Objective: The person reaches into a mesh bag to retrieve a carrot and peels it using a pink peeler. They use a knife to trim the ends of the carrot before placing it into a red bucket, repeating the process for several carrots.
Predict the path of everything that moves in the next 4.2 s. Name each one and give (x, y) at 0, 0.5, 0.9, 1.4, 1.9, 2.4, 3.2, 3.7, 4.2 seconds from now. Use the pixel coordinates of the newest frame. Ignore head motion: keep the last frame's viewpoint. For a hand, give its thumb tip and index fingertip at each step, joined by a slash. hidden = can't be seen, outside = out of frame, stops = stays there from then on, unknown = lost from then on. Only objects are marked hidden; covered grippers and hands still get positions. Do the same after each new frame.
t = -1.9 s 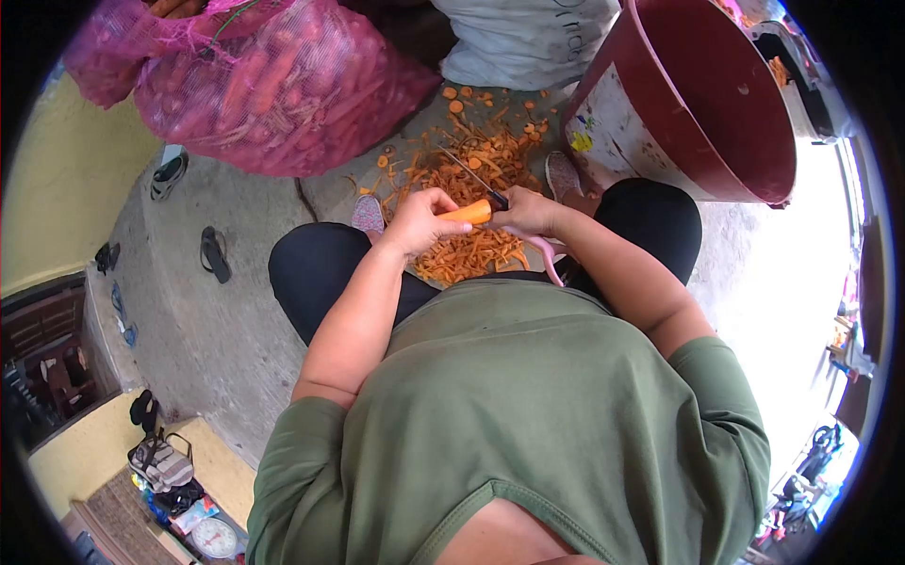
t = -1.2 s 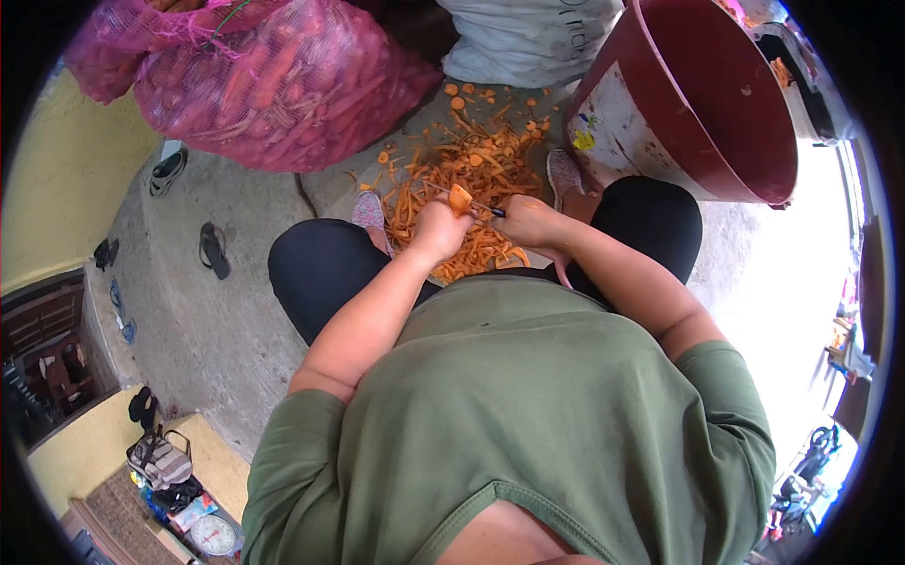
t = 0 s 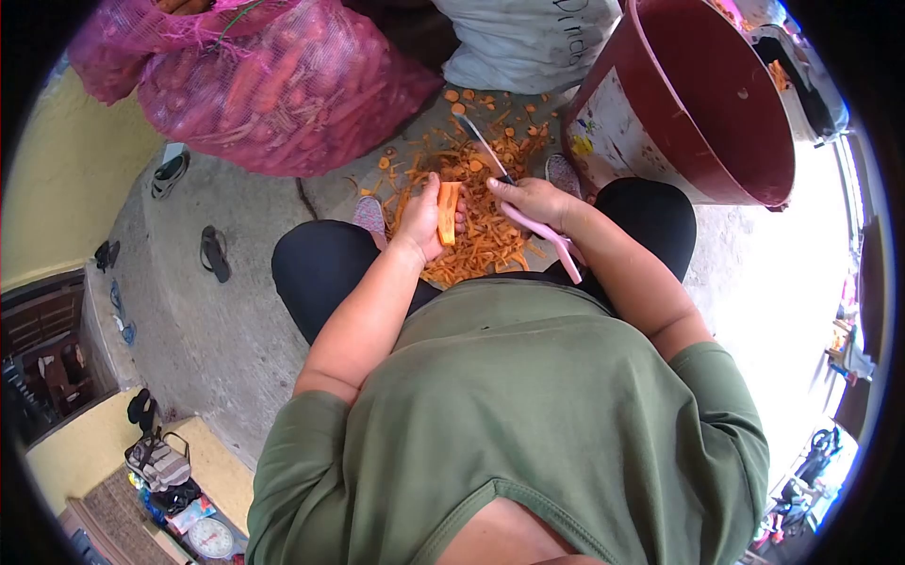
short peeled carrot: (448, 212) (447, 210) (462, 214) (462, 221) (476, 218) (484, 224) (484, 213) (479, 207) (490, 187)
black-handled knife: (492, 155) (492, 167) (533, 123) (561, 104) (537, 113) (523, 120) (565, 98) (514, 116) (552, 115)
pink peeler: (550, 236) (545, 244) (512, 212) (511, 176) (506, 184) (503, 192) (519, 166) (498, 197) (520, 176)
left hand: (435, 176)/(466, 190) (441, 179)/(459, 189) (458, 191)/(474, 197) (463, 186)/(479, 187) (487, 236)/(473, 176) (497, 240)/(466, 171) (490, 244)/(470, 172) (493, 242)/(477, 183) (503, 216)/(493, 165)
right hand: (489, 184)/(510, 219) (485, 189)/(516, 219) (498, 143)/(512, 172) (526, 116)/(527, 134) (514, 128)/(513, 145) (506, 137)/(509, 157) (538, 116)/(535, 135) (493, 137)/(495, 159) (530, 132)/(535, 149)

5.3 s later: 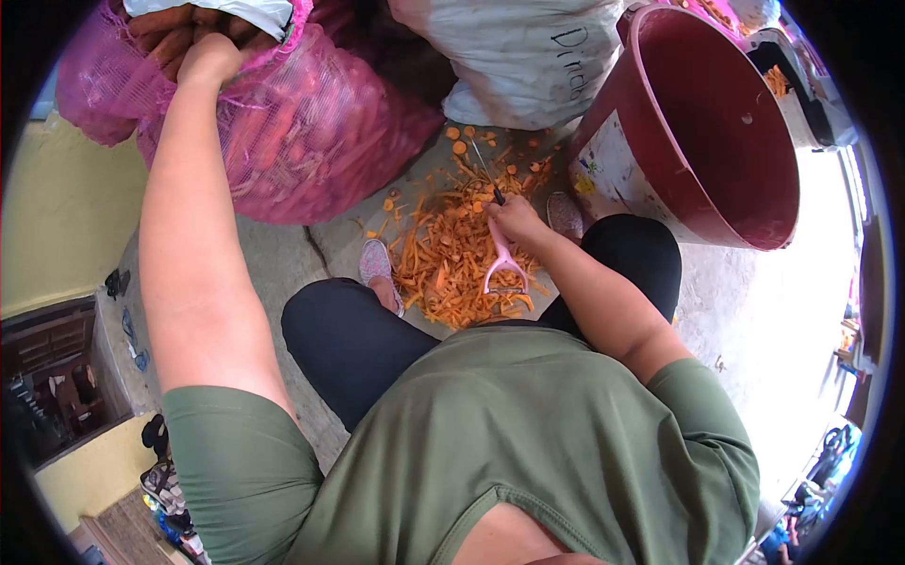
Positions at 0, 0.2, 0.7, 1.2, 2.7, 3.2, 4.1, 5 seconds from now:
long carrot: hidden hidden (233, 89) (436, 251) (469, 294) (471, 296) (472, 290) (466, 274)
black-handled knife: (488, 178) (482, 186) (493, 174) (534, 158) (504, 158) (516, 146) (531, 138) (527, 153)
pink peeler: (503, 257) (502, 260) (501, 250) (496, 250) (486, 246) (494, 240) (500, 208) (500, 242)
left hand: (246, 51)/(223, 53) (253, 62)/(233, 54) (243, 124)/(220, 136) (419, 252)/(442, 255) (455, 270)/(476, 271) (453, 266)/(476, 274) (456, 271)/(481, 279) (453, 265)/(476, 266)
right hand: (485, 204)/(496, 217) (477, 209)/(490, 219) (483, 203)/(494, 218) (500, 180)/(500, 199) (484, 181)/(494, 192) (493, 173)/(505, 183) (510, 155)/(520, 166) (499, 169)/(510, 182)

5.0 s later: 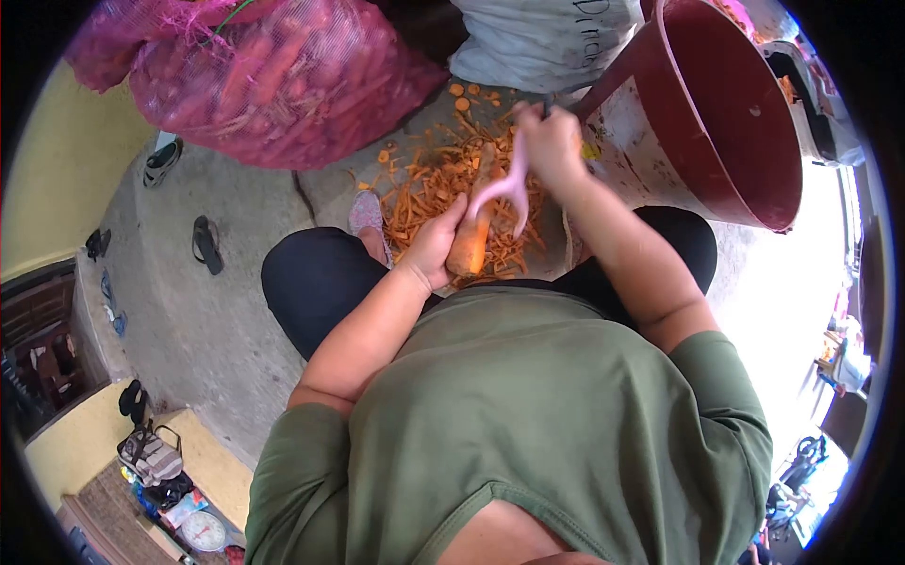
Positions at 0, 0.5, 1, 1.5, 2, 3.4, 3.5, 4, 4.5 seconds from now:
long carrot: (477, 212) (478, 217) (483, 220) (484, 228) (482, 233) (473, 218) (476, 213) (483, 232) (479, 217)
black-handled knife: (549, 96) (587, 64) (603, 61) (570, 78) (532, 96) (576, 68) (548, 95) (533, 92) (543, 100)
pink peeler: (513, 182) (540, 129) (555, 123) (530, 142) (505, 175) (532, 138) (520, 169) (504, 169) (519, 178)
right hand: (519, 107)/(528, 124) (562, 76)/(568, 93) (573, 80)/(583, 96) (547, 89)/(558, 106) (511, 107)/(520, 122) (546, 83)/(552, 99) (518, 98)/(531, 113) (496, 102)/(519, 114) (511, 106)/(520, 121)

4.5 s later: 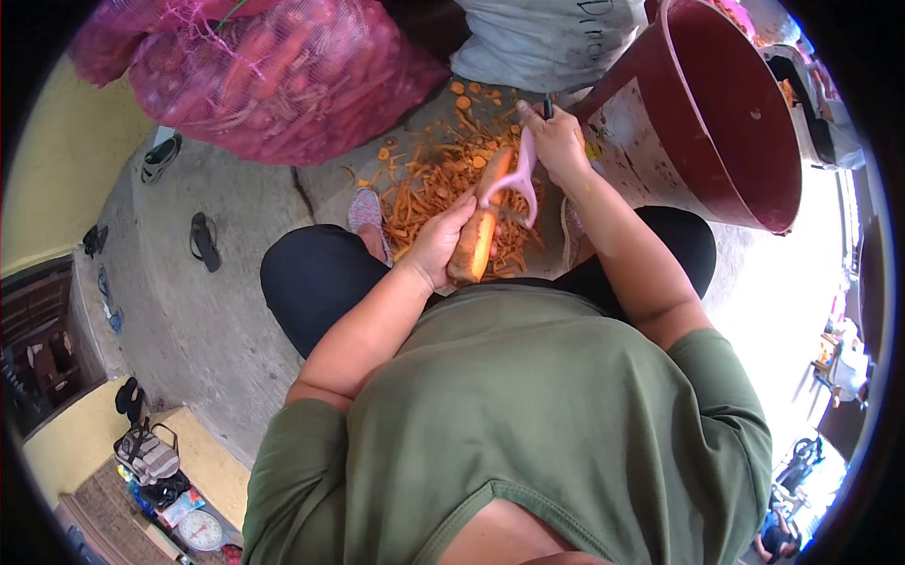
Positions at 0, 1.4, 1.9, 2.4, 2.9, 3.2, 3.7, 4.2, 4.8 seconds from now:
black-handled knife: (547, 99) (586, 59) (530, 94) (506, 117) (552, 73) (564, 62) (600, 70) (609, 72) (569, 65)
pink peeler: (522, 177) (536, 128) (505, 185) (494, 225) (521, 156) (531, 140) (542, 130) (549, 131) (523, 134)
right hand: (516, 105)/(524, 119) (551, 77)/(576, 93) (497, 109)/(518, 132) (474, 143)/(497, 162) (521, 90)/(539, 107) (540, 80)/(557, 101) (563, 80)/(568, 98) (569, 85)/(582, 105) (534, 77)/(543, 97)

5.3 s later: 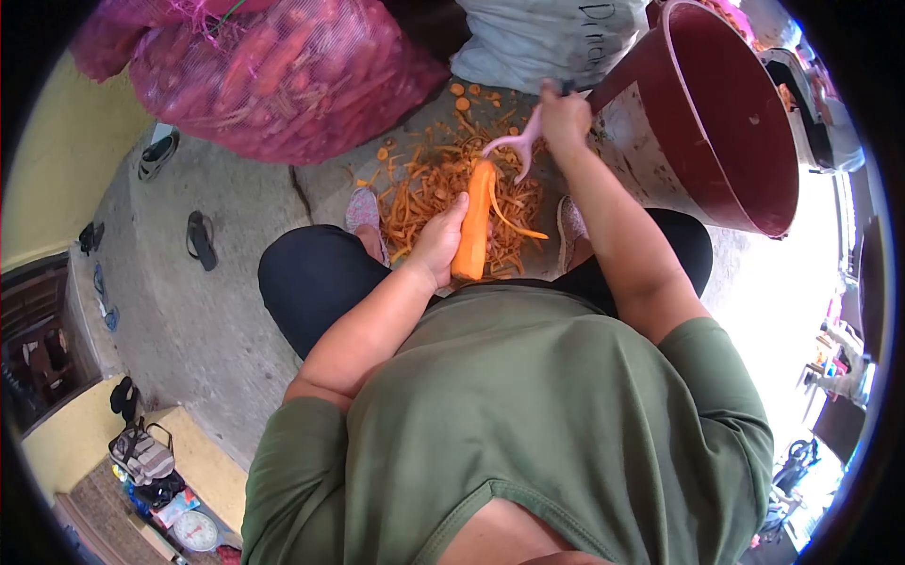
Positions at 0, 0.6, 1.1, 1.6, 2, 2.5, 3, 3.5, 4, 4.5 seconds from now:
long carrot: (475, 220) (484, 223) (458, 207) (460, 214) (464, 211) (460, 216) (467, 189) (476, 212) (454, 224) (454, 232)
black-handled knife: (570, 78) (591, 72) (475, 176) (505, 167) (477, 177) (475, 177) (489, 172) (523, 134) (469, 195) (473, 195)
pink peeler: (525, 140) (548, 133) (549, 241) (550, 229) (547, 237) (548, 242) (540, 242) (564, 214) (549, 250) (541, 241)
left hand: (463, 195)/(486, 208) (485, 210)/(494, 219) (475, 214)/(466, 212) (481, 225)/(470, 216) (474, 229)/(459, 214) (480, 223)/(474, 217) (484, 200)/(478, 175) (471, 222)/(479, 198) (480, 215)/(473, 217) (479, 225)/(473, 230)
right hand: (541, 83)/(558, 102) (559, 82)/(566, 103) (497, 203)/(516, 203) (509, 184)/(526, 189) (498, 199)/(516, 200) (492, 207)/(510, 205) (493, 208)/(499, 226) (511, 156)/(518, 180) (493, 217)/(511, 215) (498, 212)/(513, 210)

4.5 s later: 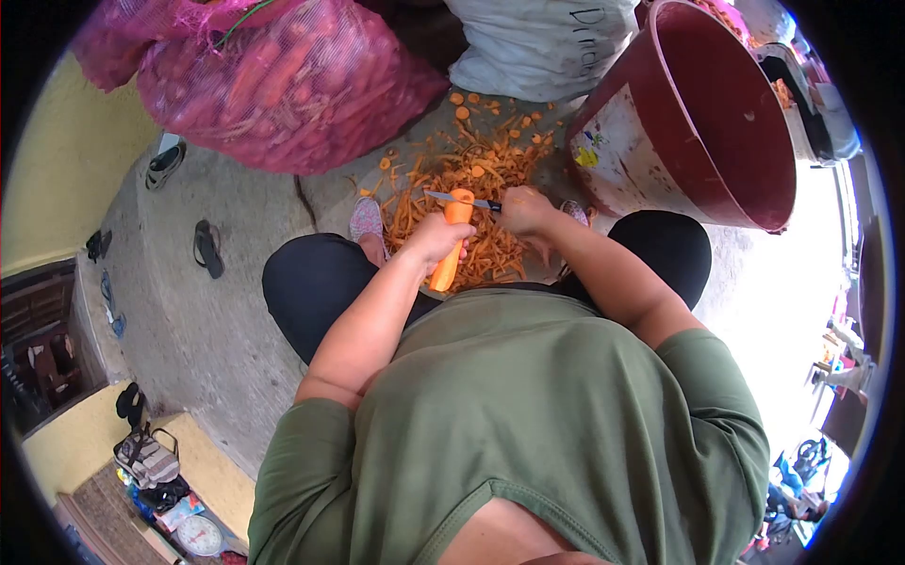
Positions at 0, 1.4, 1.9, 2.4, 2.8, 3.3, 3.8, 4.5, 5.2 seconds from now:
long carrot: (452, 236) (457, 215) (454, 219) (454, 229) (454, 233) (755, 124) hidden hidden hidden
medium unpeeled carrot: hidden hidden hidden hidden hidden hidden hidden (227, 94) (467, 218)
black-handled knife: (471, 201) (514, 187) (514, 179) (460, 198) (527, 193) (526, 192) (514, 178) (520, 136) (465, 115)
pink peeler: (539, 244) (560, 235) (562, 235) (544, 247) (570, 237) (565, 240) (550, 235) (537, 234) (480, 216)
left hand: (476, 229)/(471, 234) (473, 230)/(466, 202) (477, 229)/(469, 207) (477, 214)/(474, 211) (481, 221)/(476, 221) (641, 50)/(611, 2) outside (200, 77)/(222, 64) (451, 190)/(475, 196)
right hand: (496, 216)/(510, 214) (521, 206)/(534, 206) (521, 197)/(536, 201) (491, 212)/(502, 210) (539, 210)/(551, 211) (528, 206)/(544, 206) (512, 201)/(528, 209) (516, 177)/(517, 184) (466, 148)/(485, 161)

